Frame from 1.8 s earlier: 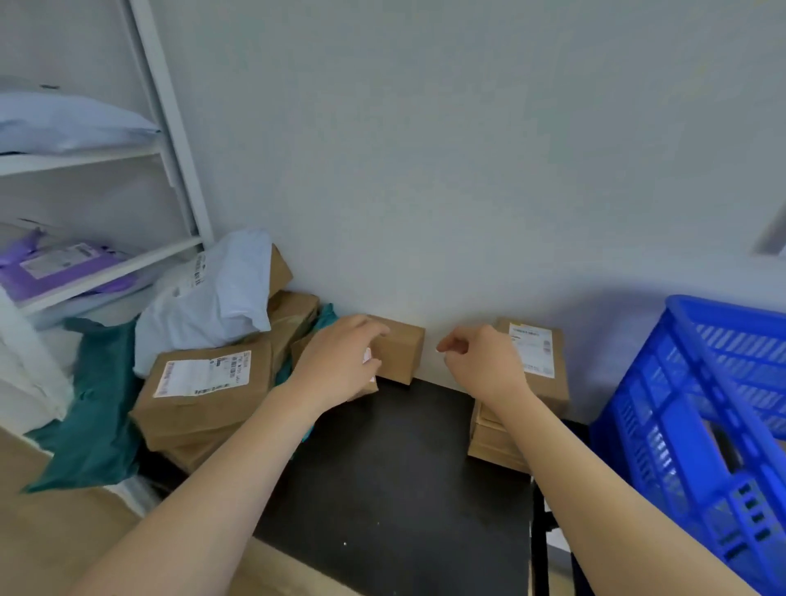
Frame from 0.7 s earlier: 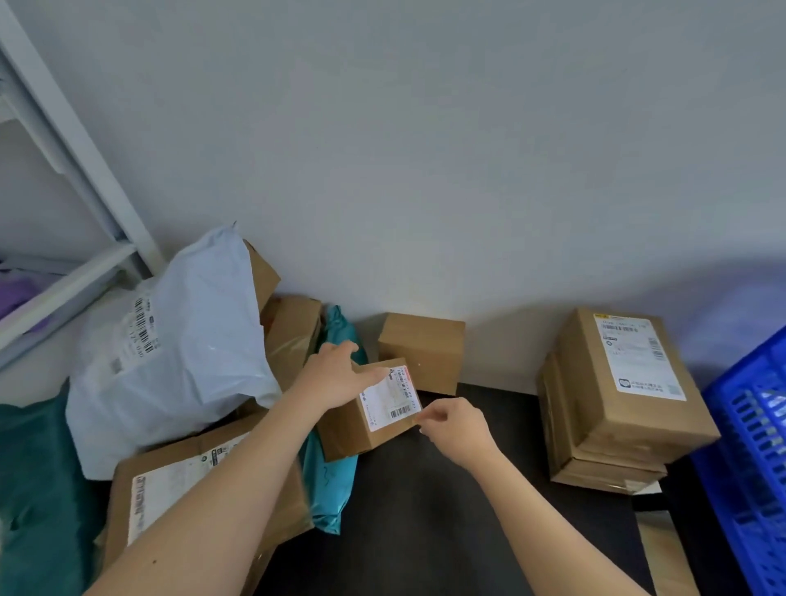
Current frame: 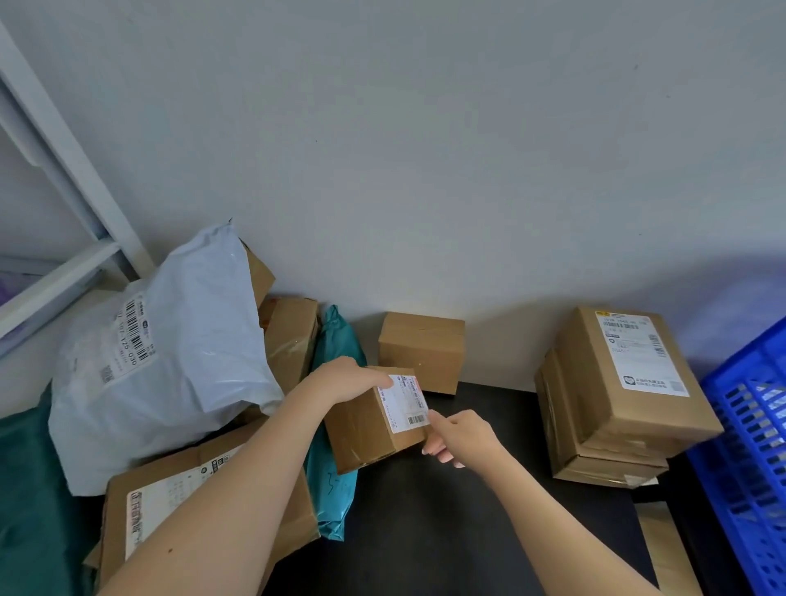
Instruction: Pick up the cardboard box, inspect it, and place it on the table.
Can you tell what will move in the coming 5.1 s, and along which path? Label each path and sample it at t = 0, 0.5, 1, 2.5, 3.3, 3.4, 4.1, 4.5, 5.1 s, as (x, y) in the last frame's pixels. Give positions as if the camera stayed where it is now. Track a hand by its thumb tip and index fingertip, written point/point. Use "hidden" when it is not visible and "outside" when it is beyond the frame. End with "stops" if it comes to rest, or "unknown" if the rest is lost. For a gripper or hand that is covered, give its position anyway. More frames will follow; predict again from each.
small cardboard box with white shipping label: (376, 417) (456, 397) (491, 384) (490, 389) (485, 395) (487, 397) (479, 427) (476, 434) (476, 438)
left hand: (392, 377)/(369, 373) (438, 387)/(420, 374) (479, 368)/(458, 346) (478, 380)/(454, 356) (488, 339)/(474, 333) (482, 346)/(476, 337) (476, 398)/(470, 373) (473, 410)/(454, 376) (471, 425)/(451, 397)
right hand: (430, 410)/(424, 451) (478, 377)/(458, 387) (498, 383)/(505, 360) (495, 391)/(513, 364) (517, 351)/(507, 344) (516, 353)/(509, 345) (492, 403)/(495, 392) (484, 412)/(493, 397) (484, 420)/(504, 400)

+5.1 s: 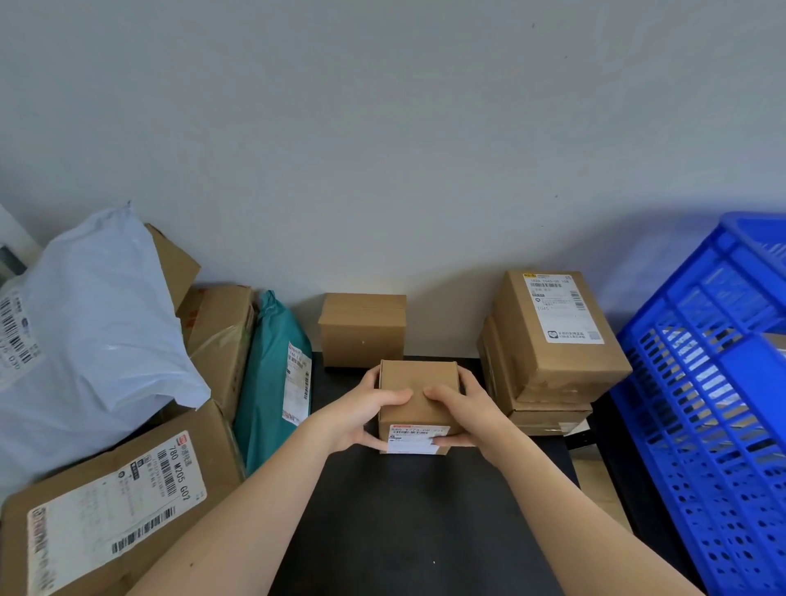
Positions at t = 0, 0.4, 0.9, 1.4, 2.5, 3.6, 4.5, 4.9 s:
small cardboard box with white shipping label: (418, 407) (423, 415) (427, 414) (428, 394) (430, 375) (433, 363) (445, 367) (435, 370)
left hand: (412, 395)/(393, 370) (414, 405)/(400, 378) (402, 365)/(402, 383) (415, 360)/(408, 367) (416, 380)/(414, 362) (417, 315)/(409, 303) (447, 328)/(425, 312) (428, 341)/(394, 333)
right hand: (424, 389)/(444, 368) (448, 366)/(439, 398) (451, 379)/(445, 383) (442, 367)/(445, 374) (446, 376)/(453, 341) (449, 325)/(464, 304) (481, 322)/(478, 311) (459, 316)/(496, 317)

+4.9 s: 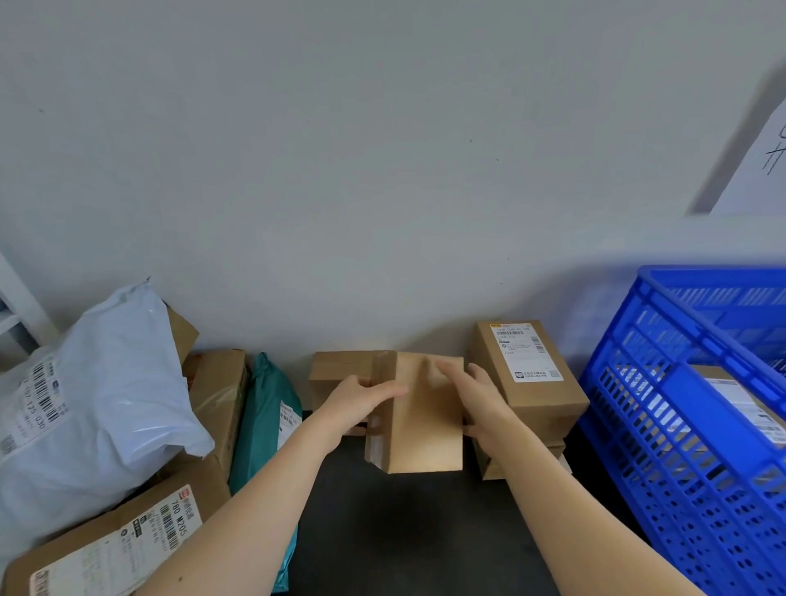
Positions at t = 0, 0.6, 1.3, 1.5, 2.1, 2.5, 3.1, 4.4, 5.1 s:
small cardboard box with white shipping label: (418, 412) (415, 413) (415, 399) (415, 400) (409, 399) (409, 404) (413, 398) (416, 392) (410, 387)
left hand: (409, 384)/(379, 381) (401, 383)/(386, 374) (402, 366)/(396, 382) (402, 367)/(396, 382) (403, 363)/(396, 381) (413, 361)/(361, 363) (401, 370)/(394, 381) (404, 366)/(399, 383) (396, 365)/(387, 368)
right hand: (435, 360)/(468, 362) (410, 391)/(438, 387) (419, 370)/(425, 379) (418, 371)/(424, 381) (435, 350)/(440, 373) (440, 364)/(441, 376) (449, 371)/(442, 391) (428, 371)/(427, 392) (435, 359)/(440, 371)

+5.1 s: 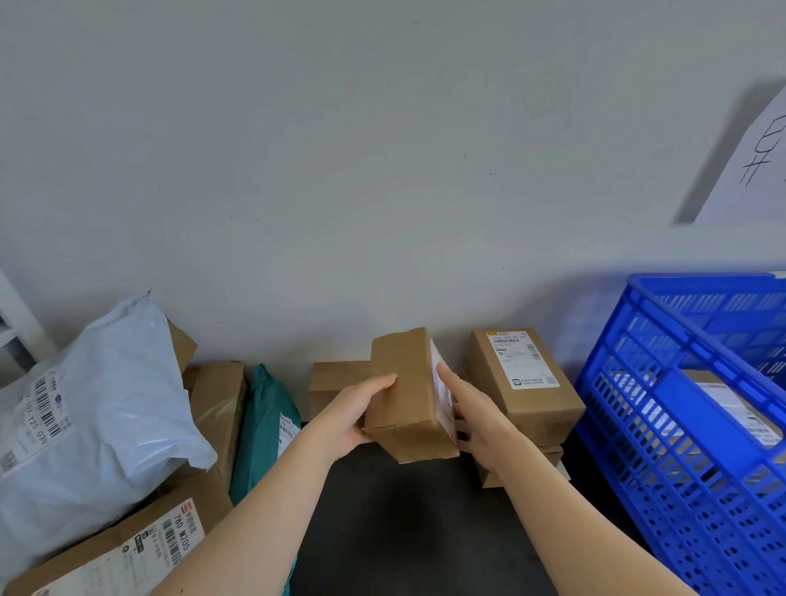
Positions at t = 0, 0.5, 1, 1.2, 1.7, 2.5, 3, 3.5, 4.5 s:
small cardboard box with white shipping label: (411, 396) (406, 396) (398, 476) (409, 504) (471, 509) (549, 568) (552, 532) stops
left hand: (397, 374)/(387, 377) (398, 376)/(382, 384) (398, 451)/(386, 412) (407, 484)/(414, 429) (447, 456)/(408, 426) (517, 531)/(498, 500) (475, 474)/(477, 464) (399, 402)/(401, 395) (329, 374)/(310, 381)
right hand: (434, 367)/(440, 379) (441, 388)/(447, 365) (431, 418)/(442, 386) (416, 481)/(423, 427) (503, 529)/(506, 506) (565, 536)/(569, 513) (589, 486)/(581, 482) (451, 402)/(441, 402) (382, 365)/(388, 376)

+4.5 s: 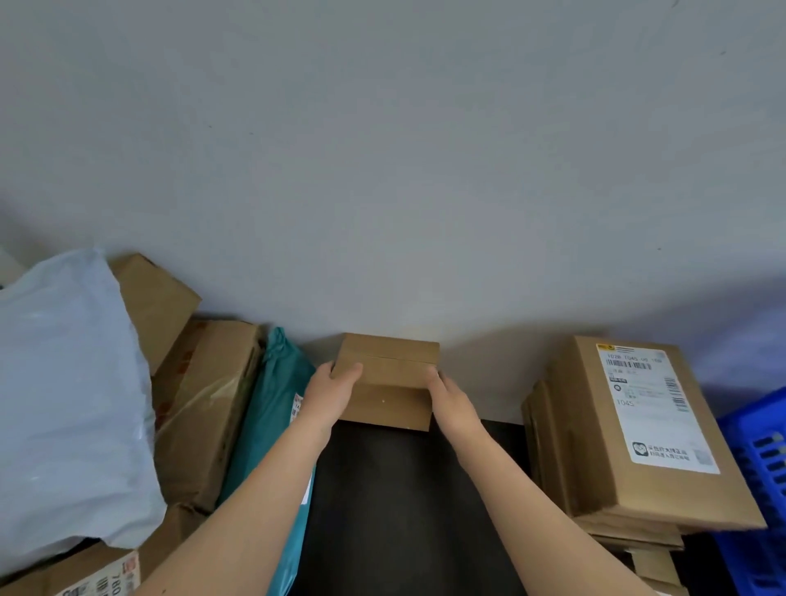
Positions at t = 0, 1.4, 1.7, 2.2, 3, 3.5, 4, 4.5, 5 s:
small taped cardboard box with shipping label: (386, 381) (424, 533) (422, 532) (422, 532) (421, 528) (426, 519) (422, 519) (431, 514) (446, 518)
left hand: (358, 359)/(336, 357) (416, 512)/(376, 488) (414, 511)/(378, 492) (413, 515)/(376, 495) (377, 458)/(355, 467) (394, 481)/(388, 483) (386, 479)/(379, 483) (397, 491)/(393, 472) (407, 526)/(402, 453)
right hand: (429, 360)/(437, 366) (435, 517)/(481, 491) (431, 515)/(482, 488) (432, 515)/(478, 495) (479, 469)/(489, 488) (466, 494)/(467, 480) (463, 496)/(467, 488) (469, 515)/(469, 486) (518, 460)/(493, 494)

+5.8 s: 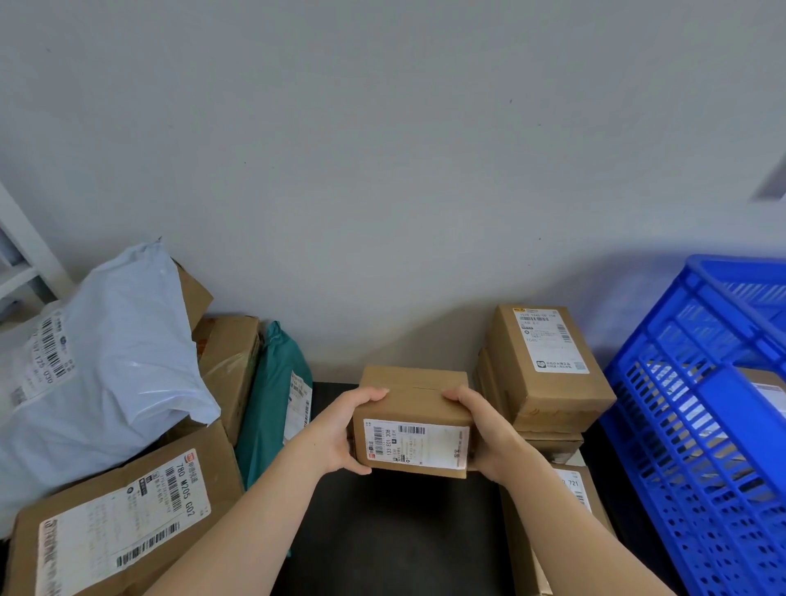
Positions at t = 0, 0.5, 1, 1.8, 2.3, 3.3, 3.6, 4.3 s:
small taped cardboard box with shipping label: (414, 420) (415, 420) (413, 420) (414, 418) (416, 430) (420, 404) (412, 403) (396, 400)
left hand: (388, 396)/(382, 409) (388, 392)/(378, 405) (383, 390)/(373, 406) (390, 405)/(379, 392) (384, 384)/(378, 404) (386, 382)/(376, 389) (394, 380)/(374, 389) (395, 370)/(381, 370)
right hand: (440, 393)/(441, 397) (440, 393)/(443, 399) (440, 393)/(442, 393) (453, 379)/(452, 409) (444, 389)/(444, 394) (471, 379)/(486, 390) (435, 381)/(464, 380) (427, 376)/(431, 390)

